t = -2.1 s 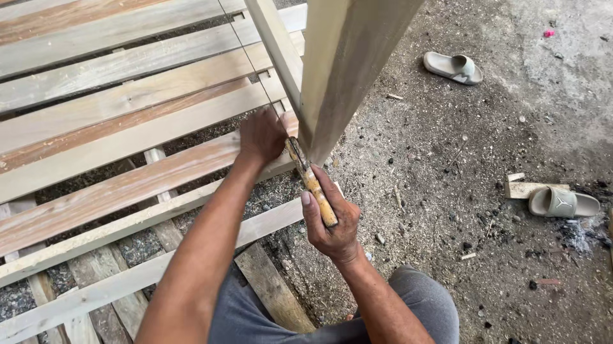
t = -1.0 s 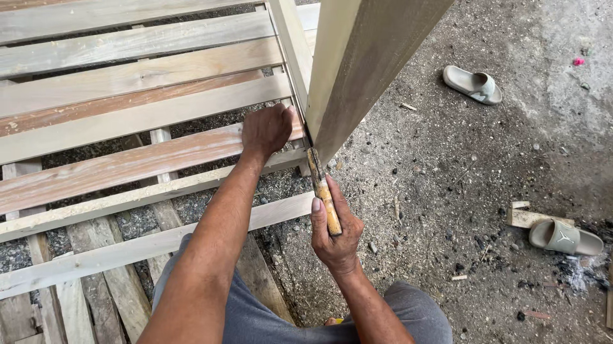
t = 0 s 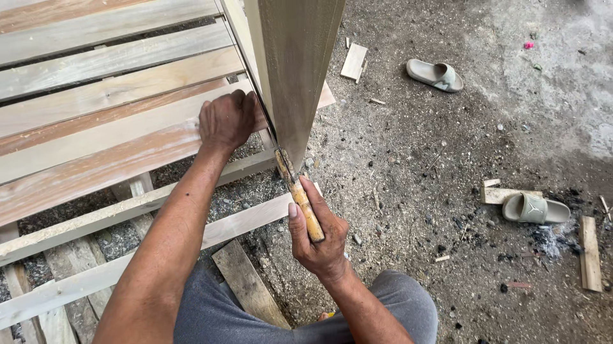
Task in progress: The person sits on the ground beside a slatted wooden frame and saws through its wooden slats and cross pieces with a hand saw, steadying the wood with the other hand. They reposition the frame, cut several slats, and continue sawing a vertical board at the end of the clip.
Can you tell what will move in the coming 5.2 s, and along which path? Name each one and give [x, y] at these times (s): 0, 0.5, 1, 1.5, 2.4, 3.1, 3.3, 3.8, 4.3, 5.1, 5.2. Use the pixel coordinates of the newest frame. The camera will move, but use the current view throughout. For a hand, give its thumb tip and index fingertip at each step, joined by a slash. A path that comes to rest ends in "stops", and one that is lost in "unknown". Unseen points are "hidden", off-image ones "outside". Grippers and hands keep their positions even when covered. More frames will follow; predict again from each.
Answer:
hand saw with wooden handle: [280, 153] [280, 168] [277, 149] [286, 179] [293, 199] [296, 208] [275, 149] [288, 193] [270, 157] [271, 161] [291, 211]
long pinkish-grained wooden slat: [115, 161] [129, 164] [117, 171] [85, 180] [89, 176] [96, 178] [97, 183] [69, 188] [84, 189] [86, 188] [81, 184]
right hand: [294, 208]/[303, 178] [295, 223]/[303, 198] [297, 209]/[301, 183] [301, 226]/[305, 200] [315, 248]/[319, 222] [313, 245]/[319, 220] [297, 217]/[303, 193] [305, 241]/[309, 215] [289, 209]/[293, 187] [294, 222]/[300, 199] [313, 261]/[317, 233]

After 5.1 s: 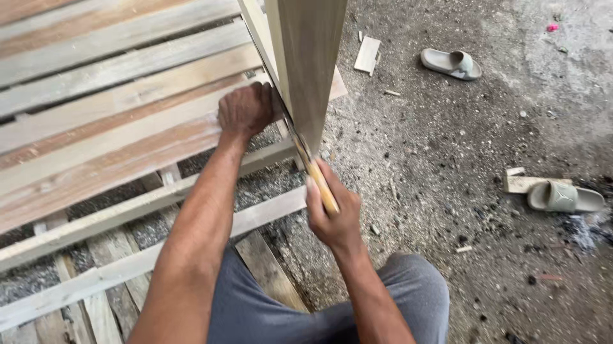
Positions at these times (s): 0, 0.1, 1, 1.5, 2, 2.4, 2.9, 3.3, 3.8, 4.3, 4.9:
hand saw with wooden handle: [298, 141] [319, 191] [307, 159] [312, 165] [313, 163] [297, 130] [287, 111] [289, 113] [275, 104] [251, 105] [247, 95]
long pinkish-grained wooden slat: [125, 164] [122, 162] [129, 161] [128, 160] [127, 183] [140, 183] [106, 182] [77, 184] stops
long pale cream wooden slat: [125, 138] [125, 138] [125, 138] [125, 138] [125, 138] [125, 138] [125, 138] [66, 131] [41, 145] [38, 147] [28, 168]
left hand: [271, 84]/[263, 100] [271, 86]/[263, 102] [272, 80]/[265, 98] [273, 79]/[267, 98] [273, 113]/[267, 114] [282, 122]/[272, 116] [280, 116]/[270, 103] [253, 93]/[225, 70] [270, 96]/[247, 72] [265, 103]/[237, 84] [272, 109]/[246, 85]
right hand: [322, 203]/[328, 180] [343, 242]/[346, 213] [327, 211]/[332, 189] [330, 216]/[334, 191] [338, 222]/[345, 195] [315, 185]/[321, 160] [303, 166]/[309, 143] [304, 166]/[312, 142] [300, 161]/[309, 135] [282, 158]/[284, 135] [278, 150]/[281, 125]

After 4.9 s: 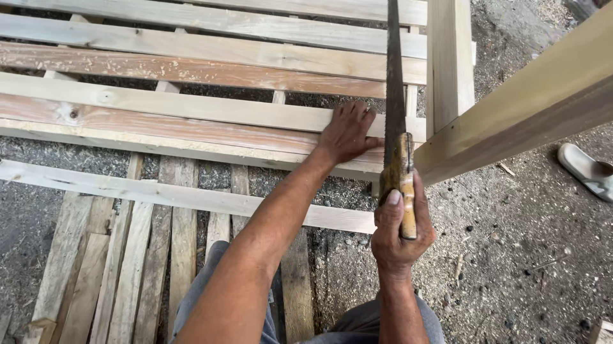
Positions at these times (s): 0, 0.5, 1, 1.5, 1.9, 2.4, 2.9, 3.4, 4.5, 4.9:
hand saw with wooden handle: [396, 129] [389, 130] [383, 125] [383, 129] [393, 135] [389, 135] [391, 134] [399, 148] [420, 168] [413, 165]
long pale cream wooden slat: [201, 108] [186, 107] [183, 107] [213, 106] [221, 104] [223, 105] [227, 106] [245, 108] [260, 112] [255, 110]
left hand: [385, 145]/[370, 110] [393, 143]/[379, 112] [404, 136]/[409, 124] [413, 147]/[411, 116] [412, 143]/[401, 114] [404, 142]/[393, 112] [421, 151]/[415, 110] [409, 143]/[390, 113] [401, 130]/[382, 120] [398, 132]/[384, 112]
right hand: [397, 196]/[410, 172] [394, 200]/[407, 176] [387, 193]/[399, 169] [385, 193]/[398, 171] [392, 199]/[409, 178] [389, 203]/[402, 181] [388, 200]/[406, 178] [394, 210]/[411, 188] [410, 231]/[431, 209] [405, 227]/[425, 204]

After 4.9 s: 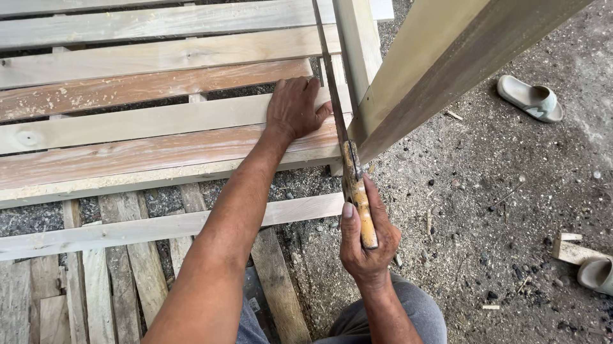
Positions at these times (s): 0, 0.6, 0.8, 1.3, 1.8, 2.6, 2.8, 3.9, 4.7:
hand saw with wooden handle: [344, 139] [328, 123] [270, 108] [188, 122] [316, 135] [365, 207] [370, 217] [365, 217] [365, 207]
long pale cream wooden slat: [168, 118] [65, 132] [65, 132] [65, 132] [65, 132] [208, 118] stops
left hand: [332, 103]/[314, 85] [287, 68]/[281, 73] [234, 67]/[227, 71] [142, 79]/[137, 84] [308, 98]/[297, 89] [325, 86]/[315, 102] [326, 84]/[314, 102] [329, 89]/[312, 106] [330, 88]/[314, 105]
right hand: [352, 206]/[366, 176] [338, 188]/[350, 161] [296, 176]/[305, 146] [226, 181]/[235, 150] [324, 205]/[340, 174] [363, 278]/[382, 246] [372, 294]/[392, 262] [371, 288]/[386, 255] [371, 276]/[387, 246]

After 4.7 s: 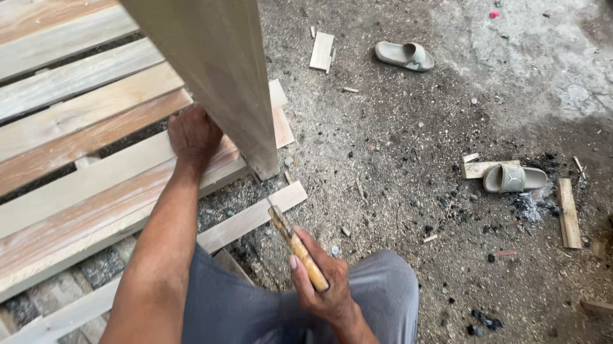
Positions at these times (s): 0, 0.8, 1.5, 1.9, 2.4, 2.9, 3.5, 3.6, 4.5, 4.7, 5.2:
hand saw with wooden handle: [270, 203] [261, 183] [246, 164] [245, 165] [265, 204] [277, 234] [248, 179] [274, 237] [268, 207] [249, 175] [265, 193]
long pale cream wooden slat: [105, 174] [79, 190] [83, 185] [77, 188] [71, 194] [64, 196] [64, 193] [69, 193] [62, 196] [52, 193] [59, 182]
left hand: [216, 104]/[211, 124] [218, 105]/[213, 125] [218, 101]/[212, 121] [211, 101]/[211, 122] [212, 104]/[211, 121] [212, 104]/[209, 119] [210, 100]/[210, 118] [209, 102]/[211, 123] [210, 98]/[210, 115] [210, 96]/[207, 112] [206, 90]/[204, 116]
right hand: [295, 259]/[299, 228] [291, 248]/[294, 218] [283, 233]/[287, 204] [275, 238]/[282, 210] [288, 261]/[293, 229] [292, 273]/[297, 245] [269, 236]/[277, 205] [299, 297]/[303, 262] [290, 269]/[295, 241] [278, 241]/[284, 209] [288, 248]/[293, 221]

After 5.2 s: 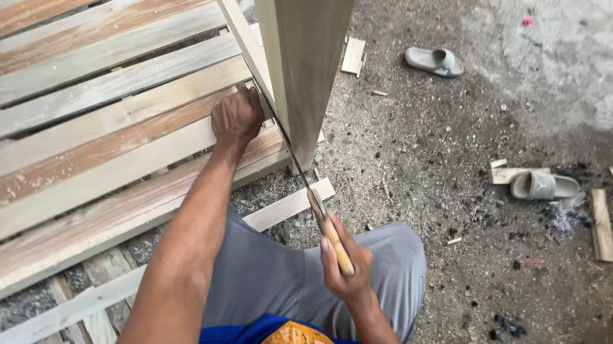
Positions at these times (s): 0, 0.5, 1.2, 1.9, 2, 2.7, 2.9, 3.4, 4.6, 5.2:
hand saw with wooden handle: [306, 182] [299, 196] [294, 187] [290, 187] [286, 184] [298, 183] [295, 185] [298, 181] [303, 182] [295, 172]
long pale cream wooden slat: [129, 164] [132, 174] [129, 175] [132, 170] [135, 169] [144, 158] [143, 168] [144, 165] [143, 168] [137, 173]
left hand: [253, 89]/[249, 113] [260, 120]/[252, 109] [241, 116]/[238, 122] [263, 99]/[259, 119] [259, 102]/[254, 117] [259, 101]/[249, 118] [263, 110]/[251, 117] [260, 104]/[250, 114] [254, 108]/[245, 132] [240, 109]/[229, 105]
right hand: [324, 232]/[330, 208] [323, 257]/[330, 229] [316, 249]/[326, 220] [318, 257]/[326, 224] [315, 254]/[323, 221] [324, 251]/[333, 218] [321, 252]/[331, 220] [321, 244]/[330, 214] [326, 246]/[334, 215] [317, 233]/[327, 202]

